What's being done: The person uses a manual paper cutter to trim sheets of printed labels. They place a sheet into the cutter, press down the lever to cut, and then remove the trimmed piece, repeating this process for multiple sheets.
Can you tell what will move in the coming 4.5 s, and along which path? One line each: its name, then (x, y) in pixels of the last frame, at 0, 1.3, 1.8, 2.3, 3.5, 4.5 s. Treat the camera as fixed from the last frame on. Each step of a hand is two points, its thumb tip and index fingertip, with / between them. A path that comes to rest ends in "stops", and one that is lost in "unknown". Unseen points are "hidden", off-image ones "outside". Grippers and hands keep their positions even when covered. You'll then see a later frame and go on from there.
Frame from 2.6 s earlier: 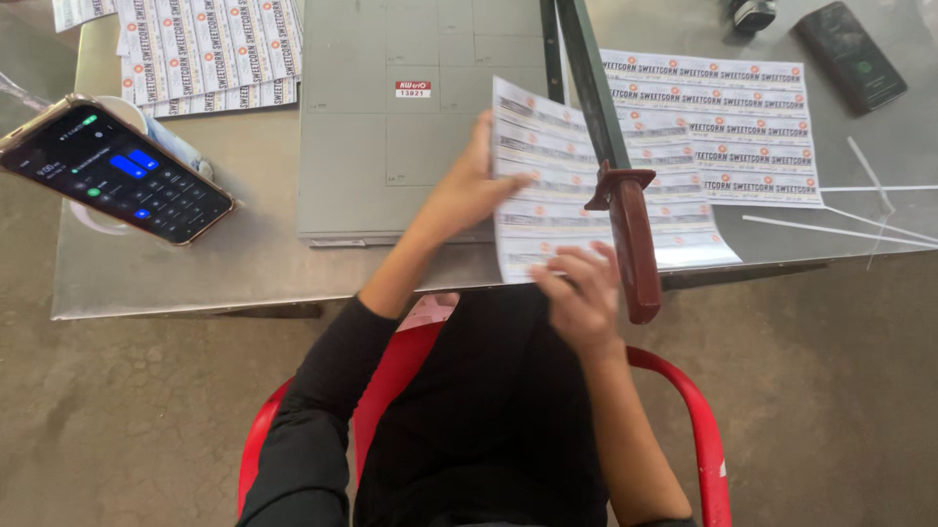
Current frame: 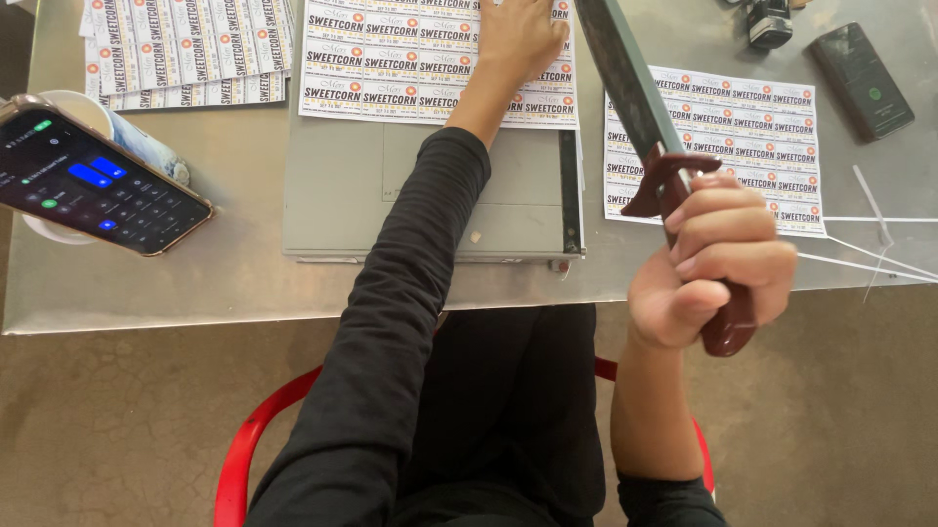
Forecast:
paper cutter lever with red-brown handle: (652, 132) (605, 183) (599, 183) (590, 186) (673, 122) (670, 126)
printed Sweetcorn label sheet: hidden hidden (437, 50) (437, 47) (471, 73) (481, 67)
right hand: (707, 304)/(699, 261) (602, 329)/(610, 315) (592, 329)/(599, 318) (576, 327)/(585, 320) (759, 284)/(743, 247) (749, 296)/(735, 256)

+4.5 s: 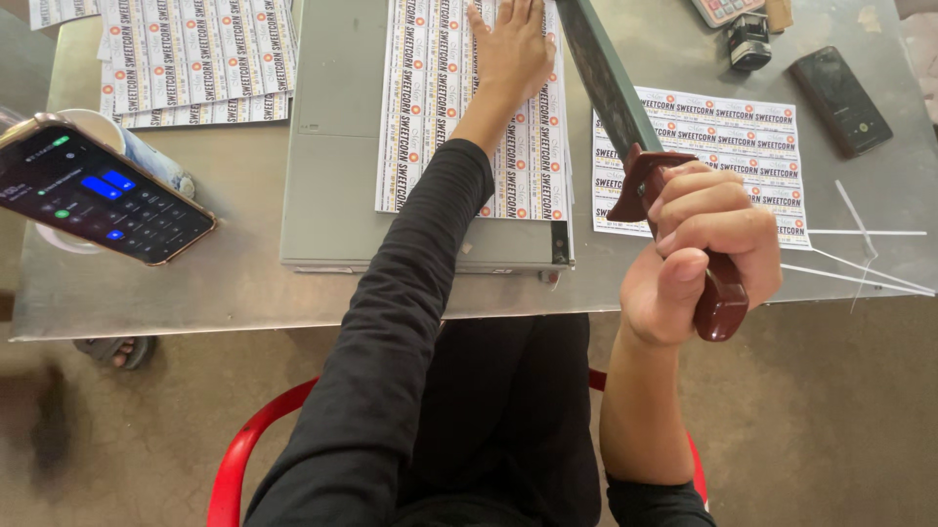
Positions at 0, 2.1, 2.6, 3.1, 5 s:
paper cutter lever with red-brown handle: (630, 129) (580, 184) (576, 186) (570, 186) (628, 111)
printed Sweetcorn label sheet: (473, 88) hidden (470, 93) hidden (437, 64)
right hand: (686, 263)/(684, 237) (569, 311)/(582, 307) (562, 313)/(576, 309) (549, 316)/(563, 315) (706, 205)/(720, 196)

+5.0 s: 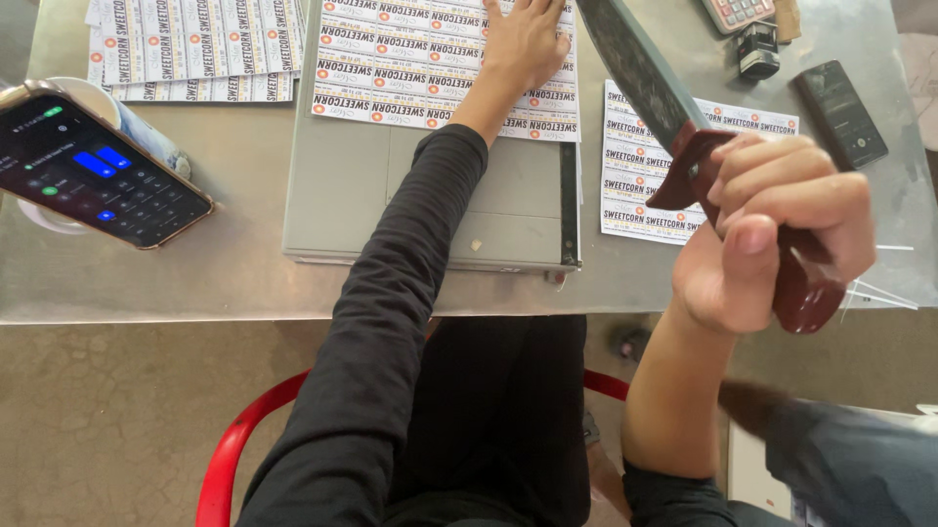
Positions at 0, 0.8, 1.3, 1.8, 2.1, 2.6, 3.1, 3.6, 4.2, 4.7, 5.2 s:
paper cutter lever with red-brown handle: (674, 117) (676, 101) (651, 137) (627, 163) (624, 171) (612, 183) (604, 184) (585, 195) (706, 124) (692, 104) (675, 102)
printed Sweetcorn label sheet: (447, 56) (448, 57) (448, 58) (448, 60) (448, 60) (445, 60) (442, 64) (440, 56) (450, 121) (484, 91) (487, 83)
right hand: (755, 219)/(760, 210) (778, 203)/(772, 194) (697, 260)/(704, 251) (633, 300)/(641, 292) (619, 307)/(633, 301) (598, 317)/(615, 311) (584, 320)/(602, 314) (561, 320)/(573, 320) (758, 176)/(783, 171) (761, 169)/(790, 166) (752, 188)/(773, 184)

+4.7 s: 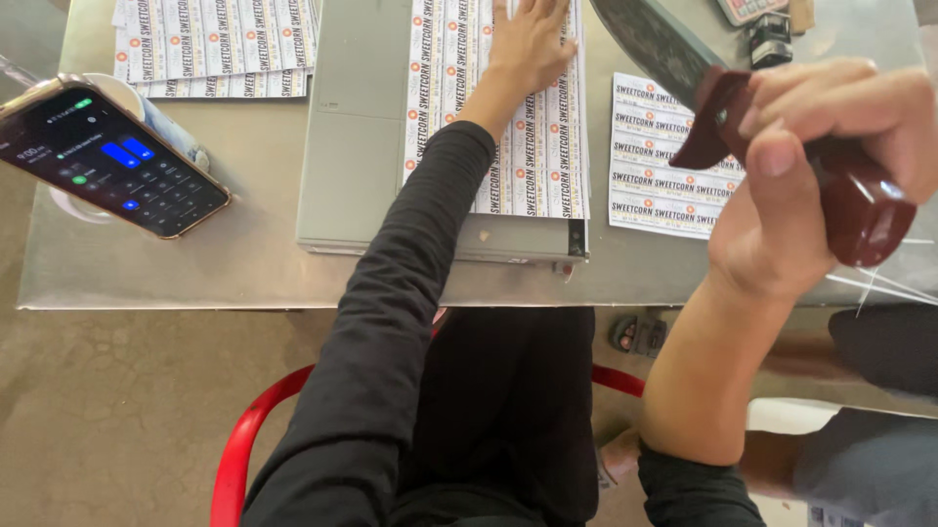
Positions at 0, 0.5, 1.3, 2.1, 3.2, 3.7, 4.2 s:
paper cutter lever with red-brown handle: (696, 81) (680, 81) (653, 129) (624, 168) (604, 184) (596, 190) (694, 115)
left hand: (569, 41)/outside (573, 30)/(566, 7) (571, 30)/(558, 32) (559, 43)/(554, 49) unknown
right hand: (762, 138)/(792, 138) (755, 159)/(777, 158) (673, 249)/(690, 238) (609, 288)/(621, 287) (584, 302)/(595, 300) (567, 308)/(578, 307) (714, 222)/(737, 205)

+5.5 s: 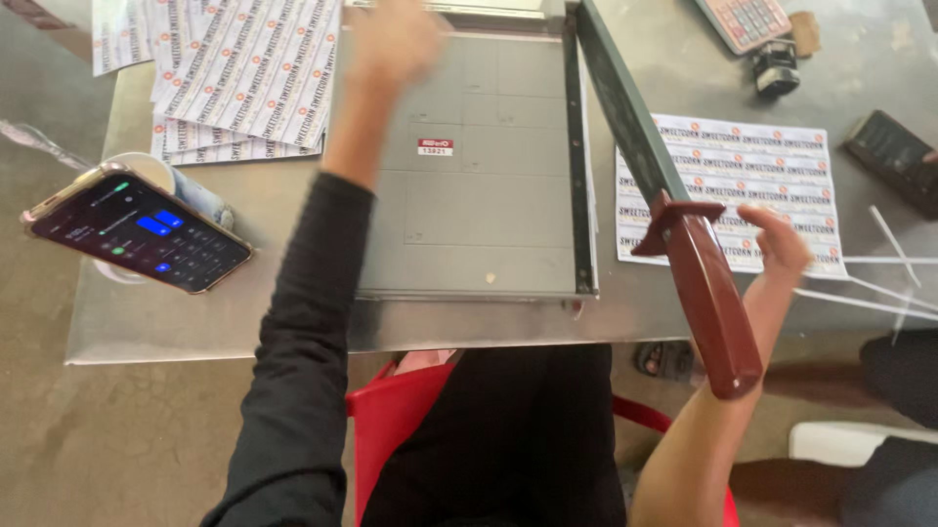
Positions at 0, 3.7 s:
printed Sweetcorn label sheet: (727, 195) (460, 104)
left hand: (430, 27)/(412, 13) (560, 73)/(554, 53)
right hand: (674, 257)/(755, 218) (662, 306)/(681, 291)

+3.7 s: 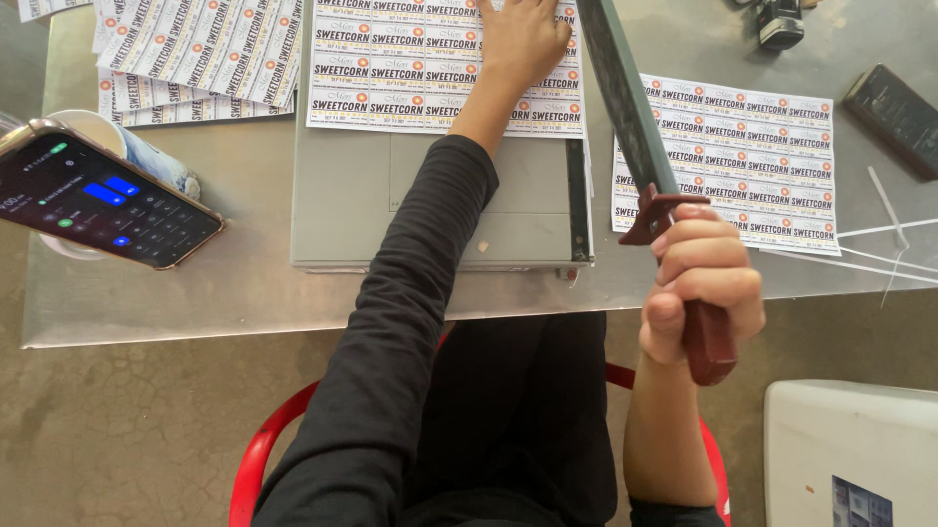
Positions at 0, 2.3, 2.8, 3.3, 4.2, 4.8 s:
paper cutter lever with red-brown handle: (646, 154) (607, 188) (636, 171) (716, 150) (694, 120) (669, 152)
printed Sweetcorn label sheet: (446, 56) (445, 59) (421, 73) (449, 106) (476, 86) (492, 74)
left hand: (557, 21)/outside (558, 21)/(544, 19) (544, 64)/outside (529, 31)/outside unknown
right hand: (660, 300)/(681, 280) (589, 317)/(607, 315) (652, 309)/(666, 285) (806, 330)/(821, 250) (744, 273)/(762, 254) (678, 303)/(698, 292)

